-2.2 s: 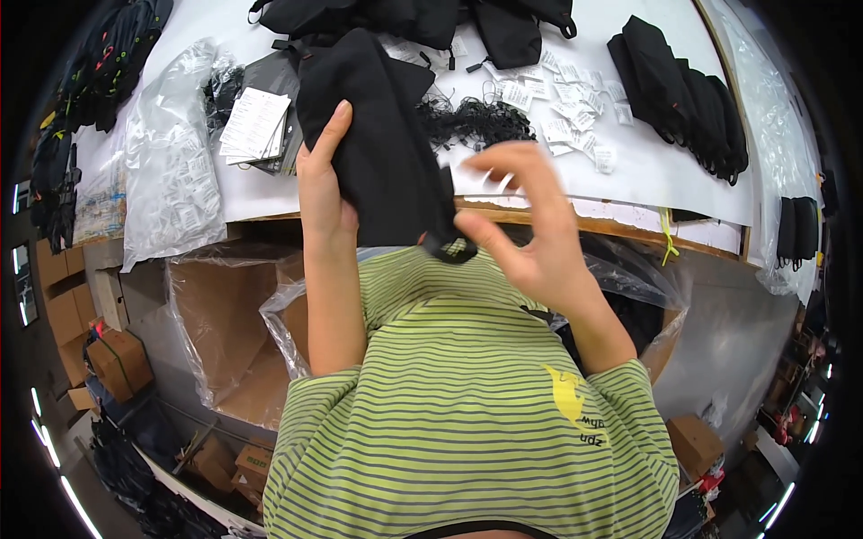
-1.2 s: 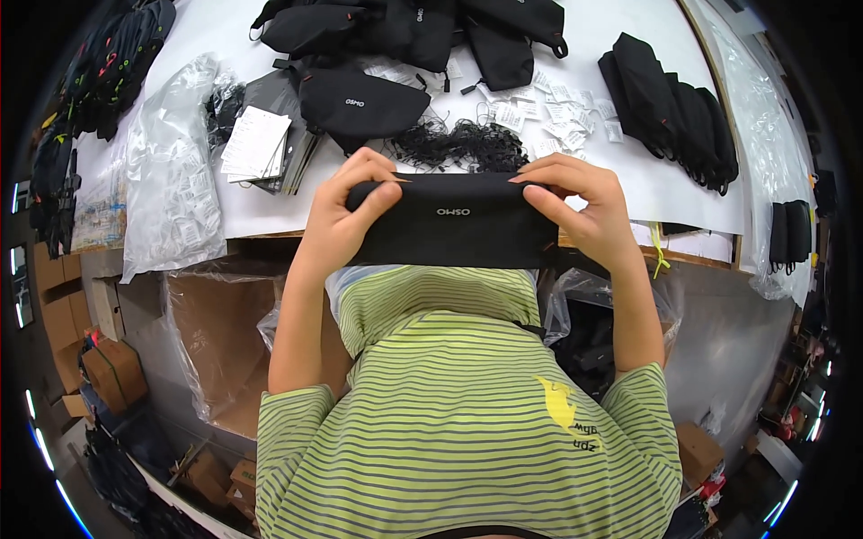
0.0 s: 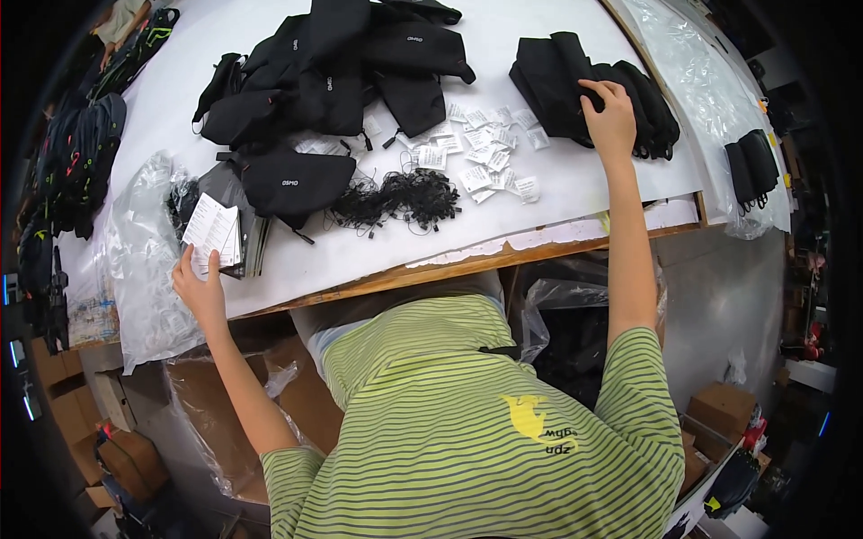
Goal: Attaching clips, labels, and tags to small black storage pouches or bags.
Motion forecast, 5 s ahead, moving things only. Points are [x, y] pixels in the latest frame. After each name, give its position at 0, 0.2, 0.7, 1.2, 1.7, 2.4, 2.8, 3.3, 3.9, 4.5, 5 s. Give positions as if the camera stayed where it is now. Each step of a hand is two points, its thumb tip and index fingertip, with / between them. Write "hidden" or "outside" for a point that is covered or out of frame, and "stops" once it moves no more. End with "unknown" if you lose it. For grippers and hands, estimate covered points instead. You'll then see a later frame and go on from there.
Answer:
black zippered pouch: [574, 70] [576, 70] [557, 62] stops
white and dark hang tag cards: [209, 229] [211, 235] [212, 234] [206, 271] [295, 280] [324, 271] [344, 273] [357, 282] [372, 329] [386, 335] [482, 192]
black tag string with clip: hidden hidden hidden [384, 167] [339, 156] [374, 152] [405, 204] [370, 242] [377, 292] [382, 291] [513, 167]
left hand: [215, 254]/[184, 245] [215, 251]/[183, 230] [208, 242]/[183, 233] [198, 281]/[193, 281] [326, 282]/[284, 261] [345, 274]/[319, 254] [357, 267]/[348, 263] [372, 271]/[356, 263] [369, 295]/[371, 293] [371, 285]/[372, 284] [427, 220]/[430, 211]
right hand: [582, 95]/[584, 79] [582, 93]/[593, 75] [542, 94]/[552, 83] [380, 174]/[390, 171] [341, 122]/[347, 117] [364, 118]/[358, 86] [399, 198]/[389, 150] [378, 250]/[357, 198] [382, 300]/[385, 292] [385, 296]/[391, 290] [516, 164]/[516, 164]

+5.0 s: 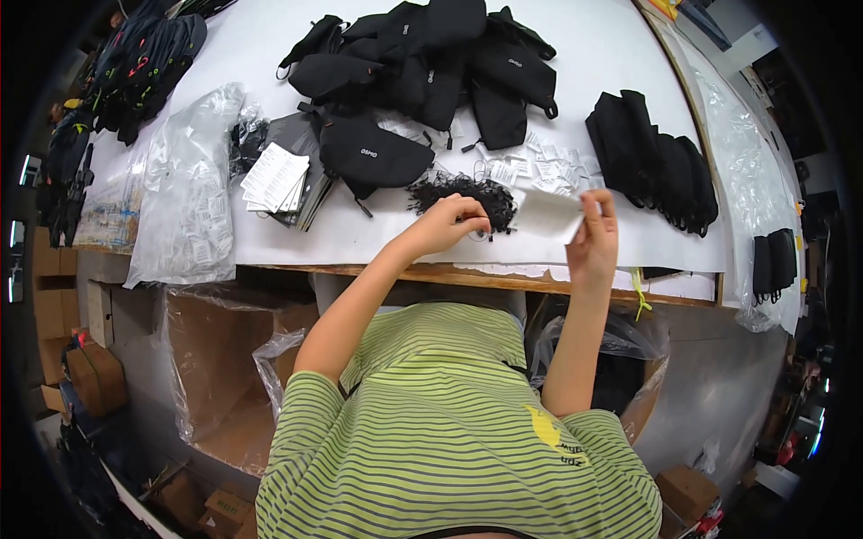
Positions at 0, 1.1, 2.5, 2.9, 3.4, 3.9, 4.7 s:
black zippered pouch: [374, 154] [374, 154] [374, 154] [374, 154] [374, 154] [374, 154] [440, 234]
white and dark hang tag cards: [549, 216] [593, 224] [452, 263] [447, 275] [448, 278] [464, 252] hidden
black tag string with clip: [583, 202] [626, 214] [456, 251] [453, 261] [450, 266] [463, 280] hidden
left hand: [485, 228]/[488, 221] [318, 101]/[328, 92] [401, 244]/[404, 244] [439, 263]/[439, 268] [440, 264]/[438, 271] [455, 280]/[449, 280] [405, 247]/[429, 227]
right hand: [586, 200]/[586, 200] [628, 224]/[621, 222] [487, 251]/[492, 240] [467, 258]/[465, 256] [460, 261]/[458, 262] [480, 251]/[472, 263] [472, 250]/[479, 245]

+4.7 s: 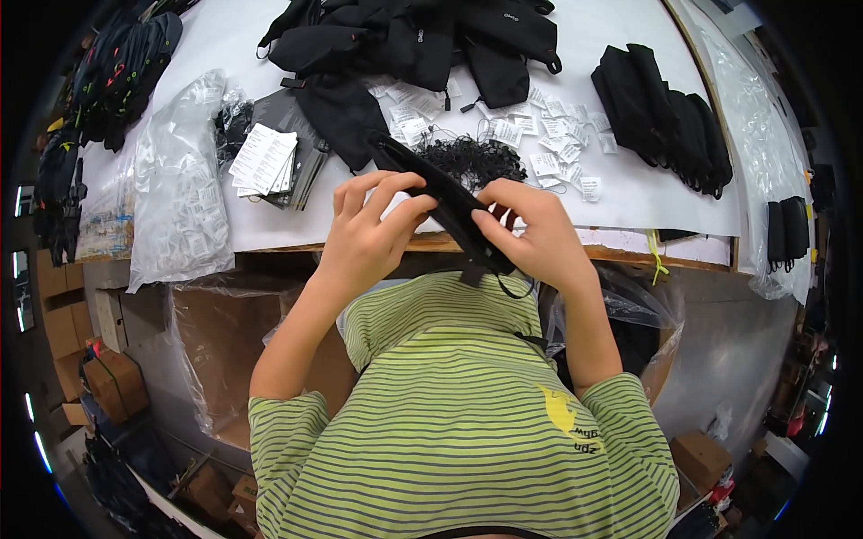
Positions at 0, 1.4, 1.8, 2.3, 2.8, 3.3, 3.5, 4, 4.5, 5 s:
black zippered pouch: [442, 202] [416, 291] [435, 315] [464, 284] [459, 277] [459, 261] [459, 239] [461, 179] [415, 172] [418, 177]
white and dark hang tag cards: hidden [573, 192] [553, 168] [460, 221] hidden hidden hidden hidden hidden hidden
black tag string with clip: hidden [508, 214] [534, 239] hidden hidden hidden hidden hidden hidden hidden
left hand: [406, 220]/[429, 197] [394, 313]/[381, 297] [420, 337]/[405, 322] [432, 303]/[427, 282] [435, 165]/[429, 164] [401, 121]/[394, 101] [402, 109]/[393, 90] [421, 153]/[402, 118] [394, 175]/[395, 157] [402, 169]/[404, 153]
right hand: [478, 218]/[485, 212] [574, 206]/[572, 196] [560, 153]/[543, 167] [483, 226]/[482, 237] [485, 309]/[493, 289] [490, 297]/[499, 279] [494, 278]/[498, 260] [499, 228]/[500, 208] [466, 223]/[476, 203] [505, 200]/[505, 219]

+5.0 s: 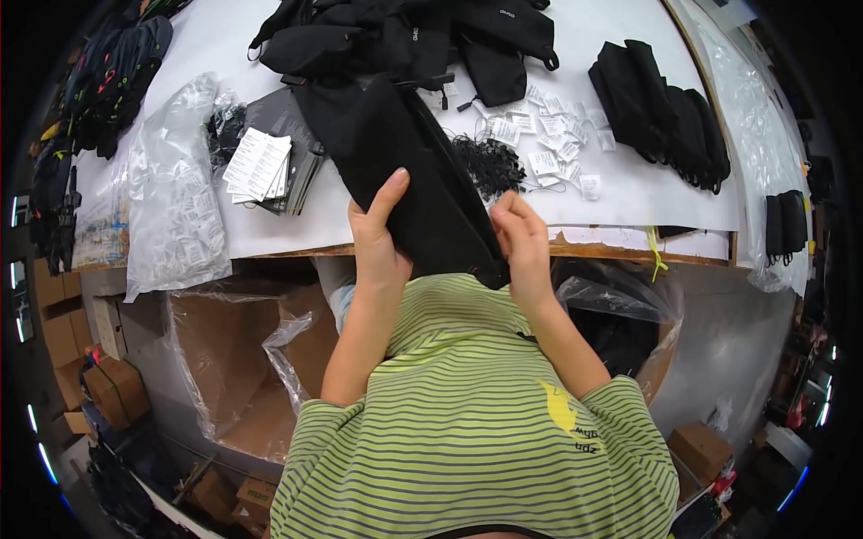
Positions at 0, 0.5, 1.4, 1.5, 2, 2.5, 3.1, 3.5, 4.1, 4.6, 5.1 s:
black zippered pouch: [415, 182] [440, 209] [454, 181] [450, 196] [481, 235] [689, 86] [667, 80] stops
white and dark hang tag cards: hidden hidden hidden hidden hidden [254, 162] [261, 160] [240, 144] [369, 184] [409, 205] [454, 217]
black tag string with clip: hidden hidden hidden hidden hidden hidden hidden [533, 187] [550, 180] [530, 192] [506, 210]
left hand: [399, 174]/[400, 157] [438, 195]/[433, 178] [380, 175]/[355, 148] [390, 189]/[357, 146] [421, 240]/[427, 207] [270, 193]/[239, 177] [278, 173]/[238, 147] [253, 157]/[218, 141] [356, 195]/[338, 160] [402, 213]/[383, 186] [458, 230]/[449, 203]
right hand: [505, 203]/[504, 222] [502, 166]/[504, 158] [493, 222]/[486, 164] [499, 217]/[499, 161] [546, 238]/[535, 212] [695, 118]/[707, 103] [561, 165]/[562, 154] [537, 195]/[539, 188] [563, 180]/[569, 175] [533, 199]/[540, 188] [509, 210]/[513, 207]

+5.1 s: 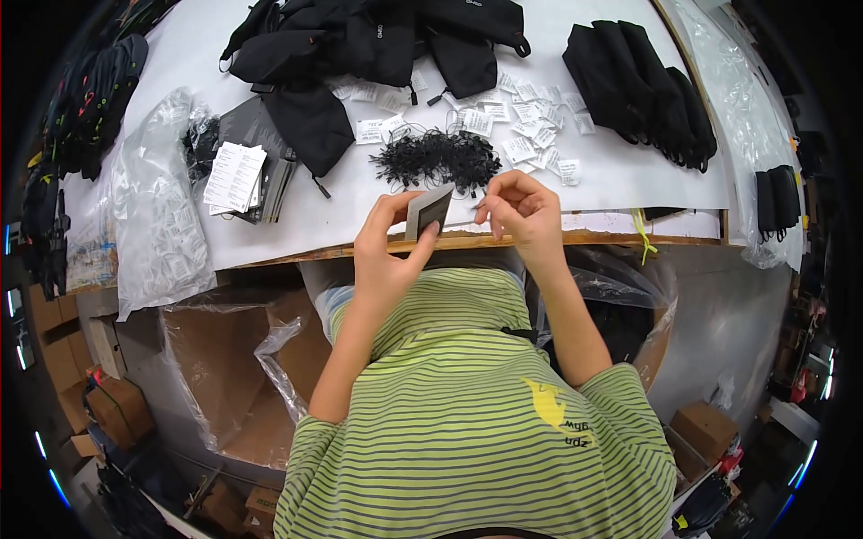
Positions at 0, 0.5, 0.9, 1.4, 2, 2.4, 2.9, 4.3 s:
black zippered pouch: [274, 57] [274, 57] [274, 57] [274, 57] [274, 57] [274, 57] [263, 57] [363, 159]
white and dark hang tag cards: [429, 213] [427, 221] [425, 222] [429, 224] [432, 226] [427, 264] [447, 212] [419, 209]
black tag string with clip: [481, 202] [459, 199] [458, 199] [468, 205] [460, 195] [433, 231] [475, 229] hidden
left hand: [433, 225]/[423, 199] [429, 228]/[419, 208] [427, 226]/[419, 208] [429, 228]/[421, 210] [425, 241]/[427, 219] [425, 236]/[424, 237] [327, 41]/[324, 30] [381, 236]/[377, 227]
right hand: [485, 201]/[488, 198] [460, 210]/[462, 205] [454, 208]/[458, 205] [455, 204]/[462, 195] [457, 206]/[463, 198] [437, 239]/[441, 232] [467, 217]/[468, 216] [406, 235]/[406, 228]

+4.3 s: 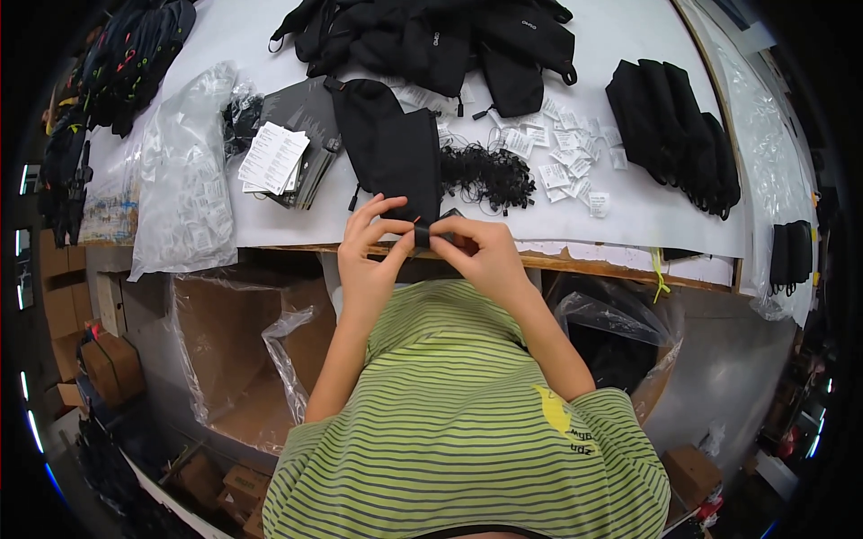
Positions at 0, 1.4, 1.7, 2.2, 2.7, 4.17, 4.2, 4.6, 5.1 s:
black zippered pouch: [405, 162] [406, 168] [406, 168] [403, 180] [415, 173] [415, 173] [415, 173] [424, 199] [412, 193]
white and dark hang tag cards: [452, 218] [467, 273] [454, 241] [436, 260] [444, 238] [464, 215] [467, 214] [492, 216] [518, 227]
black tag string with clip: hidden [445, 237] [466, 220] [424, 247] [424, 236] [469, 245] [468, 248] [477, 258] [504, 246]
left hand: [412, 239]/[409, 230] [436, 231]/[435, 230] [416, 246]/[432, 234] [409, 257]/[403, 247] [368, 241]/[367, 238] [452, 239]/[456, 235] [449, 229]/[459, 225] [404, 180]/[422, 169] [374, 196]/[376, 179]
right hand: [436, 241]/[437, 235] [450, 248]/[453, 247] [465, 240]/[468, 239] [427, 256]/[427, 248] [472, 230]/[479, 220] [470, 251]/[473, 252] [471, 251]/[474, 252] [490, 273]/[496, 272] [535, 257]/[539, 259]

